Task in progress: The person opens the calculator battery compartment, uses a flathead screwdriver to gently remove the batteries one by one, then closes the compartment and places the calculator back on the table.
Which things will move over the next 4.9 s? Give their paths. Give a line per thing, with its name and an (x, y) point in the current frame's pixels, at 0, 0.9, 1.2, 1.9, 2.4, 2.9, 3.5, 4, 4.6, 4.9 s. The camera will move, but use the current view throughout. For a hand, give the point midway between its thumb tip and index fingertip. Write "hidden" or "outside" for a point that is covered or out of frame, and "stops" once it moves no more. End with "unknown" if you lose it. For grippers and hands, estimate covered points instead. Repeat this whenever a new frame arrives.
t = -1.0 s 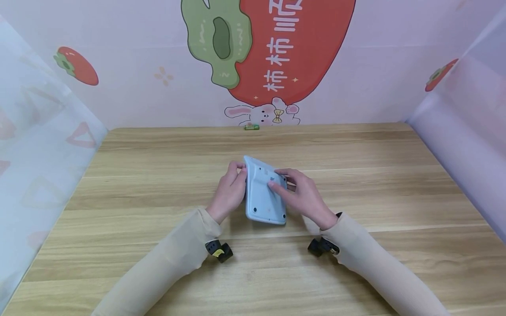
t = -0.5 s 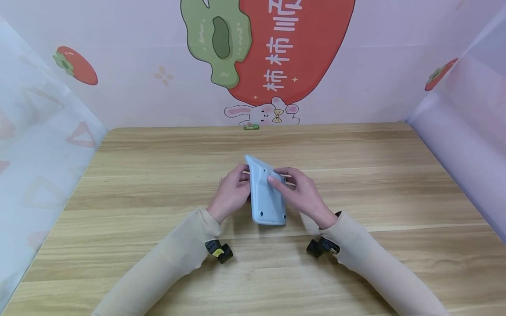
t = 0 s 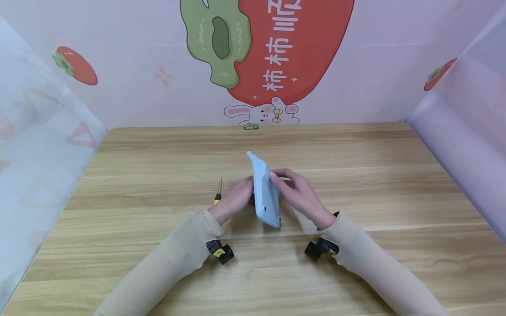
left hand: (264, 180) (263, 179) (262, 178) (256, 180) (252, 183) (250, 182) (248, 181) (248, 182) stops
right hand: (271, 174) (270, 171) (272, 167) (280, 166) (287, 163) (292, 163) (292, 168) (290, 173) (286, 177) (285, 179)

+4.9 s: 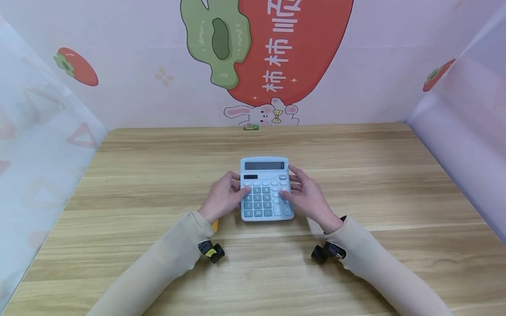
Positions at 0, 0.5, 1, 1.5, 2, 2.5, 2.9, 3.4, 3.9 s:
left hand: (246, 185) (247, 191) (247, 195) (247, 195) (247, 196) (247, 196) (248, 196) (247, 191) (244, 184)

